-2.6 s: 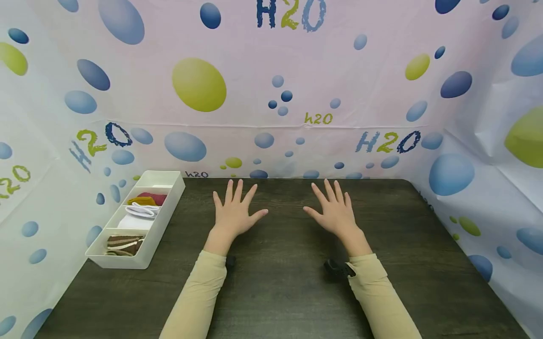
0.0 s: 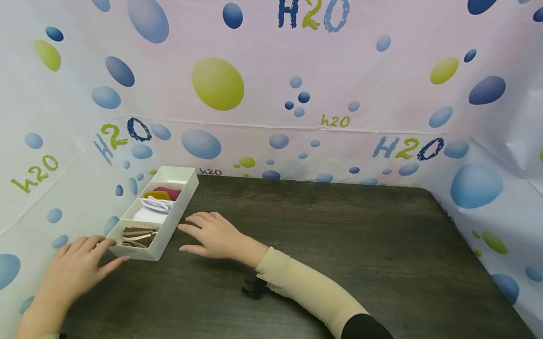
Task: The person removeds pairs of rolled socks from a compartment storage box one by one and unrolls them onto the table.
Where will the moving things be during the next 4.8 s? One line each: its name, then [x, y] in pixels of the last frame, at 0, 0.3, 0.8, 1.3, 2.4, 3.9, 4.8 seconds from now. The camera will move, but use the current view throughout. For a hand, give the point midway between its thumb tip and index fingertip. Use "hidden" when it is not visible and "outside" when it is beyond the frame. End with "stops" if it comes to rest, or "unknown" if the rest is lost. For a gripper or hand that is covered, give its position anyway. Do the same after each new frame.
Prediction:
brown striped sock: [138, 236] [138, 236] [138, 236] [138, 236] [135, 237] [133, 227] [176, 207]
right hand: [179, 240] [166, 239] [148, 237] [142, 241] [145, 243] [145, 228] [187, 215]

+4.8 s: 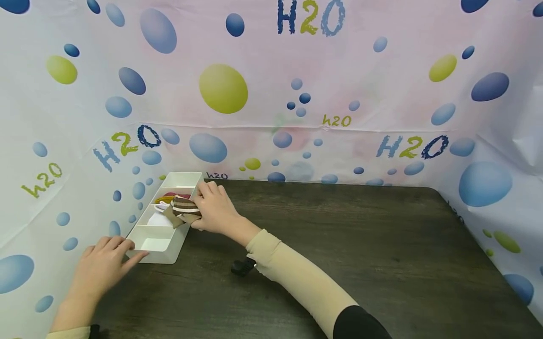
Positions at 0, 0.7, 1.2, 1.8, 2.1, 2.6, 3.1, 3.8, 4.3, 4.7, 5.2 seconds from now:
brown striped sock: [183, 208] [232, 202] [267, 204] [317, 218] [343, 227] [374, 237] [386, 235] [378, 232] [380, 236] stops
left hand: [137, 254] [167, 243] [197, 234] [234, 230] [250, 231] [268, 234] [285, 233] [318, 231] [343, 234] [367, 238] [380, 254]
right hand: [194, 216] [239, 208] [275, 209] [330, 223] [357, 232] [387, 240] [396, 235] [388, 234] [390, 235] stops

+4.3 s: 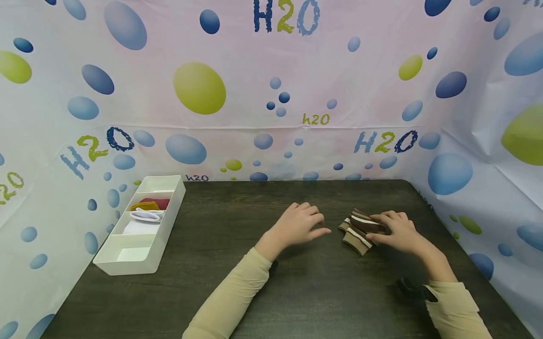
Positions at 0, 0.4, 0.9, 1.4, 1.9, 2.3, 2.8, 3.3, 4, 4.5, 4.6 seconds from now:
brown striped sock: [360, 229] [361, 229] [363, 228] [360, 228] [354, 230] [351, 233] [349, 232] [350, 229] [352, 225] stops
left hand: [326, 230] [349, 232] [361, 246] [362, 256] [358, 261] [354, 265] [350, 270] [348, 272] unknown
right hand: [369, 227] [370, 226] [371, 224] [368, 222] [360, 220] [356, 215] [354, 211] [353, 205] [355, 194] [353, 201] [352, 201]

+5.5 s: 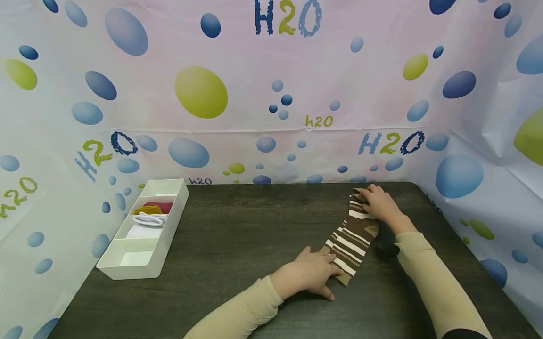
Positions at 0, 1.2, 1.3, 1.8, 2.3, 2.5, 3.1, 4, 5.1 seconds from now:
brown striped sock: [356, 234] [348, 234] [347, 233] [342, 228] [345, 225] [344, 226] [346, 230] [345, 233] [376, 233]
right hand: [361, 201] [356, 205] [357, 205] [367, 212] [379, 229] [384, 241] [383, 265] [360, 287] [395, 281]

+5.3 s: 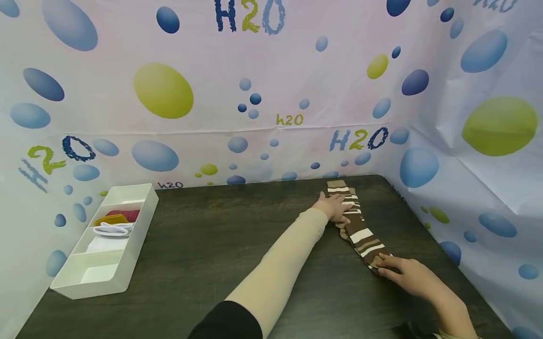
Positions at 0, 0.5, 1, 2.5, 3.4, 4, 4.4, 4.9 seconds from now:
brown striped sock: [356, 226] [374, 222] [379, 221] [378, 220] [379, 220] [380, 219] [380, 214] [371, 217]
right hand: [377, 266] [396, 258] [399, 256] [397, 262] [397, 261] [403, 257] [405, 252] [392, 251]

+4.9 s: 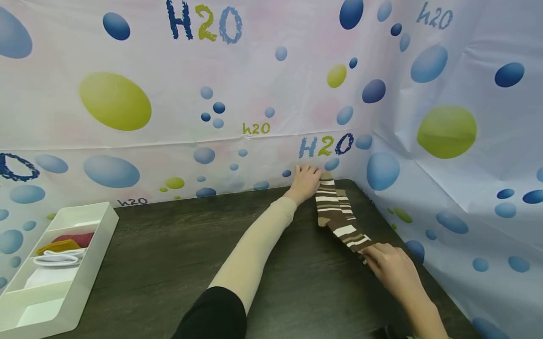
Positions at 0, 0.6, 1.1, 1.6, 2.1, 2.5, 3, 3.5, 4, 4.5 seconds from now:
brown striped sock: [338, 222] [320, 235] [321, 237] [321, 239] [311, 242] stops
left hand: [320, 177] [310, 189] [306, 196] [310, 209] [309, 207] [299, 202] [266, 208] [233, 221] [193, 238] [149, 257]
right hand: [360, 255] [342, 275] [335, 275] [333, 273] [333, 271] [331, 257] [317, 240] [286, 234] [260, 232] [229, 237]

